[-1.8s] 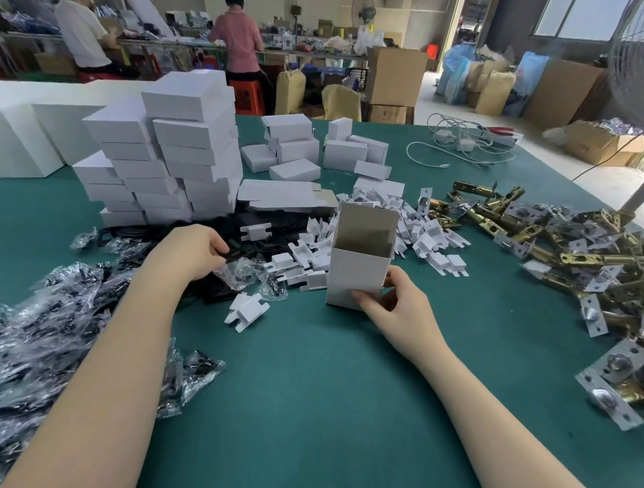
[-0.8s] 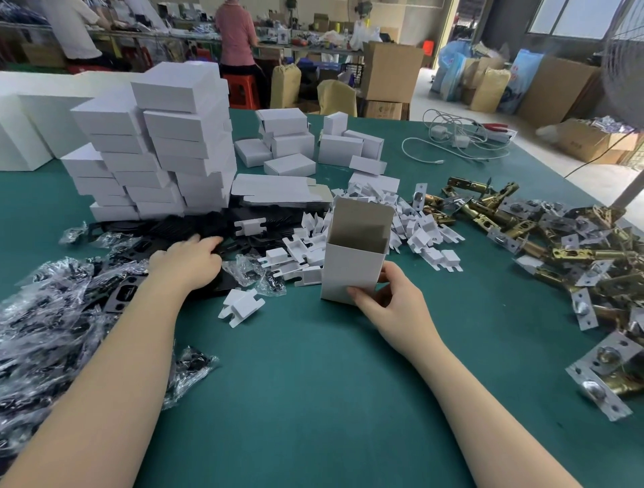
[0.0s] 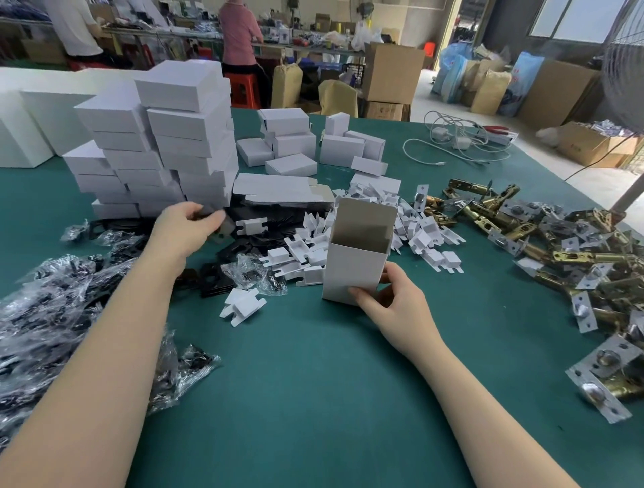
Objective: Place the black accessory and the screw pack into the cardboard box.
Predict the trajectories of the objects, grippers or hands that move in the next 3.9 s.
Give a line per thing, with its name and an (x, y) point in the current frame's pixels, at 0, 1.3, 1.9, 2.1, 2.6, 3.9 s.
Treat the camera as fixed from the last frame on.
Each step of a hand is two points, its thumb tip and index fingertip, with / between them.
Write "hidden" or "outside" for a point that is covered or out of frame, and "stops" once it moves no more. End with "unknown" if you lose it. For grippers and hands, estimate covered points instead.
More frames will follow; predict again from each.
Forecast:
black accessory plate: (215, 220) (370, 239) (371, 236) (371, 241) (372, 229) hidden
left hand: (221, 210)/(217, 216) (364, 231)/(384, 226) (364, 226)/(384, 227) (360, 229)/(382, 240) (367, 209)/(386, 218) (114, 261)/(112, 265)
right hand: (353, 289)/(363, 268) (353, 286)/(363, 264) (354, 279)/(358, 270) (353, 281)/(359, 271) (358, 275)/(366, 251) (352, 284)/(364, 267)

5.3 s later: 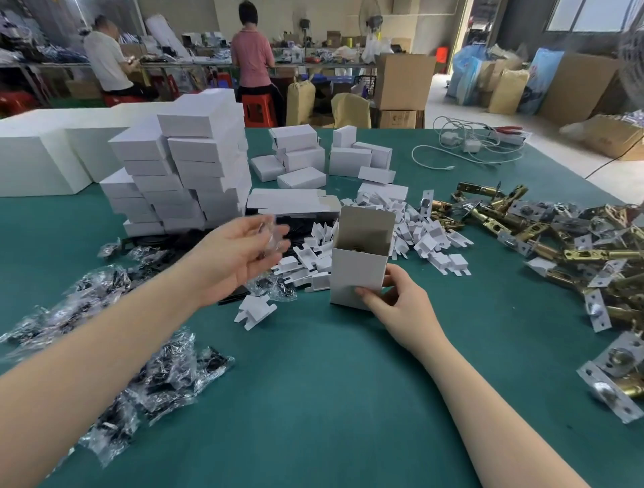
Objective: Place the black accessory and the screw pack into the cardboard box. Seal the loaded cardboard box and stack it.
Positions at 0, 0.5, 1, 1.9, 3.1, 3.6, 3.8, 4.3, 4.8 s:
white cardboard box: (359, 271) (359, 272) (366, 272) (364, 278) (362, 283) (361, 284) (361, 284) (361, 284) (361, 277)
clear plastic screw pack: (268, 236) (377, 245) (372, 248) (363, 254) hidden hidden hidden hidden hidden
left hand: (274, 237)/(280, 221) (368, 239)/(374, 234) (360, 248)/(366, 244) (353, 250)/(348, 226) (350, 262)/(352, 251) (350, 252)/(353, 241) (349, 256)/(352, 251) (350, 263)/(355, 256) (153, 245)/(129, 238)
right hand: (357, 289)/(367, 271) (357, 289)/(368, 272) (356, 288)/(367, 274) (384, 267)/(398, 240) (378, 263)/(377, 253) (379, 253)/(381, 246) (379, 254)/(379, 248) (369, 272)/(374, 254) (359, 291)/(380, 241)

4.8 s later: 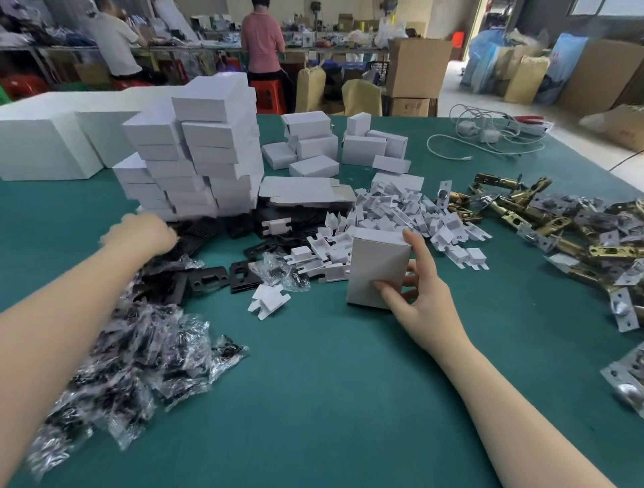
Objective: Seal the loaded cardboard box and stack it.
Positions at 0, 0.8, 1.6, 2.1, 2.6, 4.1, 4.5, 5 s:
white cardboard box: (378, 269) (379, 266) (377, 265) (378, 263) (377, 264) (366, 270) (212, 179) (167, 228)
bunch of black plates: (184, 237) (191, 238) (192, 238) (193, 237) (197, 240) (241, 262) stops
left hand: (167, 231)/(142, 224) (186, 221)/(165, 220) (181, 223)/(164, 219) (174, 222)/(164, 225) (204, 226)/(203, 217) (361, 273)/(364, 233) (211, 173)/(192, 149) (178, 234)/(178, 215)
right hand: (375, 283)/(400, 231) (377, 280)/(402, 228) (376, 279)/(400, 227) (376, 279)/(401, 227) (375, 278)/(401, 226) (366, 293)/(384, 244) (370, 285)/(386, 244) (373, 287)/(380, 254)

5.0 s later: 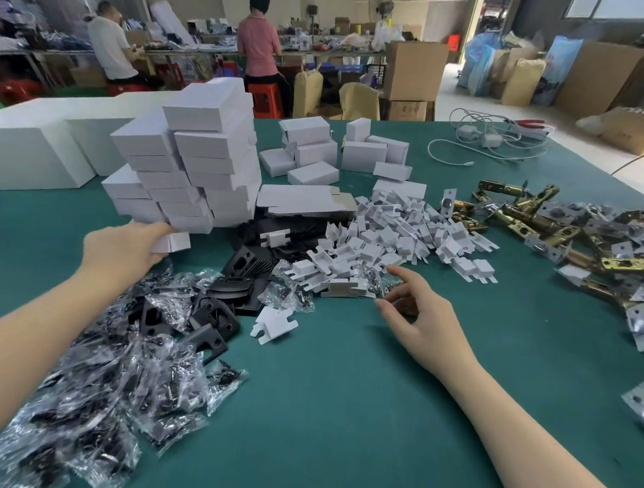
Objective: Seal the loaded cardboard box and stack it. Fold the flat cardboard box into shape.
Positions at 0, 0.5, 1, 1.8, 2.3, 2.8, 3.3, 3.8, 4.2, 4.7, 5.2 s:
white folding carton blank: (295, 196) (295, 196) (295, 196) (295, 196) (295, 196) (295, 196) (303, 198) (299, 179) (315, 155) (396, 247) (383, 253)
left hand: (171, 248)/(171, 228) (157, 265)/(162, 238) (127, 277)/(134, 235) (181, 246)/(155, 235) (178, 258)/(163, 245) (165, 255)/(156, 255) (278, 217)/(294, 200) (274, 187)/(283, 193) (285, 171)/(292, 185) (374, 299)/(376, 237) (361, 284)/(353, 239)
right hand: (378, 305)/(384, 270) (379, 305)/(379, 276) (382, 304)/(378, 286) (383, 304)/(375, 295) (384, 303)/(375, 295) (383, 304)/(375, 298) (383, 304)/(374, 297) (383, 302)/(373, 298) (382, 299)/(375, 289) (394, 290)/(423, 247) (384, 295)/(412, 253)

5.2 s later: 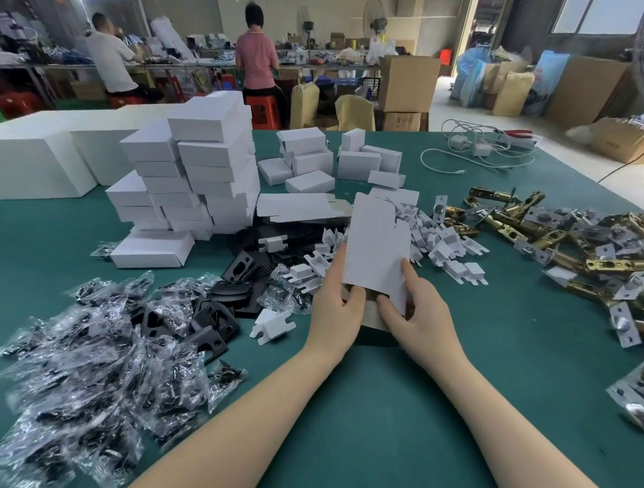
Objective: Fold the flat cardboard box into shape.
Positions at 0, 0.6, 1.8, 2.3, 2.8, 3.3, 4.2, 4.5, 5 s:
white folding carton blank: (376, 256) (379, 264) (376, 290) (375, 299) (369, 290) (384, 276) (369, 263) (371, 264) (377, 271)
left hand: (356, 285)/(348, 242) (364, 301)/(351, 245) (366, 287)/(361, 267) (359, 272)/(359, 273) (348, 267)/(344, 281) (354, 272)/(362, 269) (352, 272)/(344, 246) (351, 271)/(350, 245) (358, 283)/(357, 253)
right hand: (378, 296)/(405, 256) (409, 289)/(409, 258) (398, 278)/(387, 287) (401, 276)/(400, 302) (401, 277)/(394, 296) (419, 273)/(409, 289) (388, 304)/(395, 252) (400, 295)/(394, 268) (408, 296)/(394, 269)

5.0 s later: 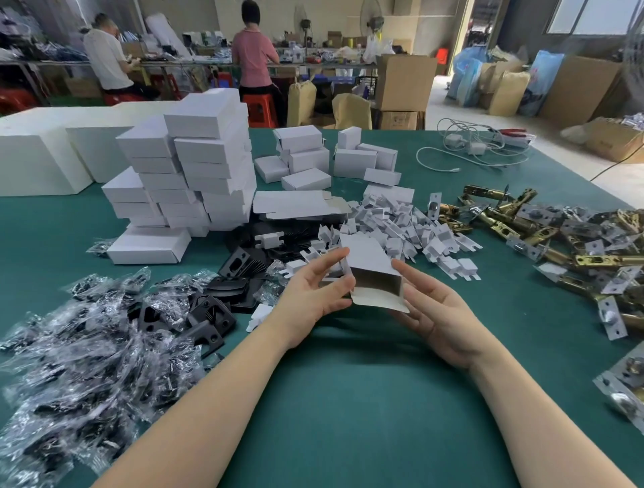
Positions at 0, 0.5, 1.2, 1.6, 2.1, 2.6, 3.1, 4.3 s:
white folding carton blank: (371, 266) (369, 266) (365, 262) (365, 265) (366, 269) (368, 267) (377, 251) (368, 288)
left hand: (353, 278)/(352, 248) (363, 283)/(358, 270) (356, 281)/(358, 271) (359, 265)/(368, 273) (369, 284)/(376, 285) (367, 286)/(374, 272) (389, 303)/(396, 286) (375, 322)/(360, 259)
right hand: (402, 291)/(388, 264) (386, 286)/(392, 275) (383, 310)/(373, 295) (382, 290)/(386, 274) (391, 279)/(393, 280) (392, 277)/(398, 269) (395, 276)/(413, 263) (410, 264)/(409, 261)

